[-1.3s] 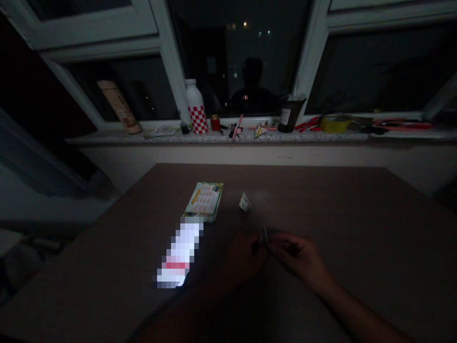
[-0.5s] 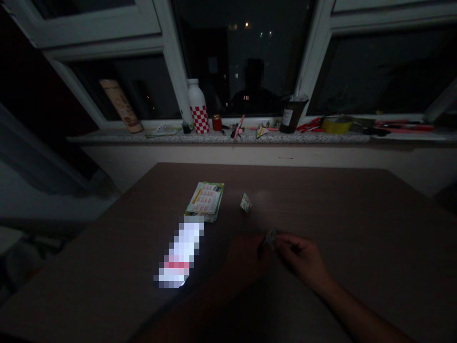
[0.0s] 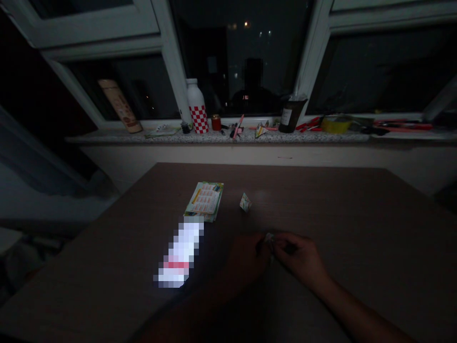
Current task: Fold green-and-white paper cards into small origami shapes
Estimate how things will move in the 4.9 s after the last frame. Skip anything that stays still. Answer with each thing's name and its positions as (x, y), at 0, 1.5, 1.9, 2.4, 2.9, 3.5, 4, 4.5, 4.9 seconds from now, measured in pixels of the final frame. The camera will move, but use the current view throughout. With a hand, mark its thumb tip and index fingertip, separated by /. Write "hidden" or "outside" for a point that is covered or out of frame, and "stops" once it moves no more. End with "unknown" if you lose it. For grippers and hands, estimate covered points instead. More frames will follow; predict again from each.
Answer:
small folded green-and-white origami shape: (270, 240) (269, 234) (269, 234) (269, 237) (266, 228) (255, 202) stops
left hand: (269, 244)/(271, 246) (272, 245)/(274, 243) (270, 244)/(272, 247) (267, 238)/(269, 245) (265, 232)/(263, 230) (256, 232)/(254, 224) (236, 217)/(235, 216) (218, 209)/(209, 203) (210, 203)/(206, 204)
right hand: (274, 244)/(269, 242) (272, 251)/(264, 239) (272, 250)/(262, 241) (272, 250)/(264, 238) (271, 238)/(263, 230) (260, 205)/(261, 211) (266, 215)/(265, 221) (260, 237)/(262, 243) (260, 238)/(261, 243)

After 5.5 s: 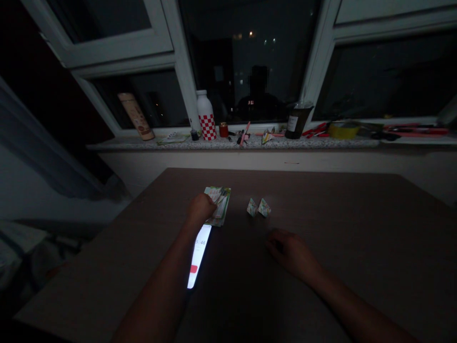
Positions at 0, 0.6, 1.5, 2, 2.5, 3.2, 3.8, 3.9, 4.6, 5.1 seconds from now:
green-and-white paper card: (216, 201) (216, 199) (278, 222) (282, 249) stops
left hand: (214, 207)/(212, 208) (210, 201)/(210, 205) (272, 238)/(273, 234) (271, 238)/(267, 230) (272, 239)/(273, 236) (272, 237)/(271, 244) (273, 240)/(271, 243) (272, 240)/(271, 242) (271, 238)/(271, 241) (271, 238)/(271, 238)
right hand: (269, 243)/(269, 248) (269, 243)/(269, 248) (273, 243)/(281, 209) (282, 244)/(272, 237) (281, 243)/(269, 238) (282, 241)/(272, 235) stops

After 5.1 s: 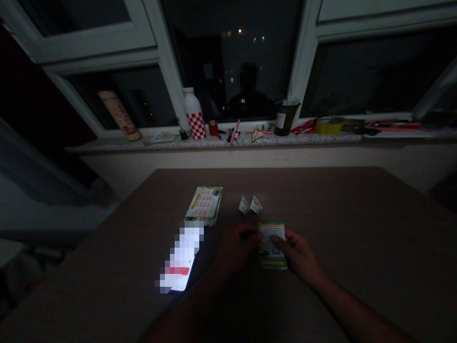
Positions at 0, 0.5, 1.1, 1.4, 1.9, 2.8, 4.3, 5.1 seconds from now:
left hand: (262, 235)/(262, 234) (261, 235)/(262, 234) (261, 235)/(262, 236) (261, 235)/(262, 235) (259, 232)/(260, 234) (258, 232)/(250, 231) stops

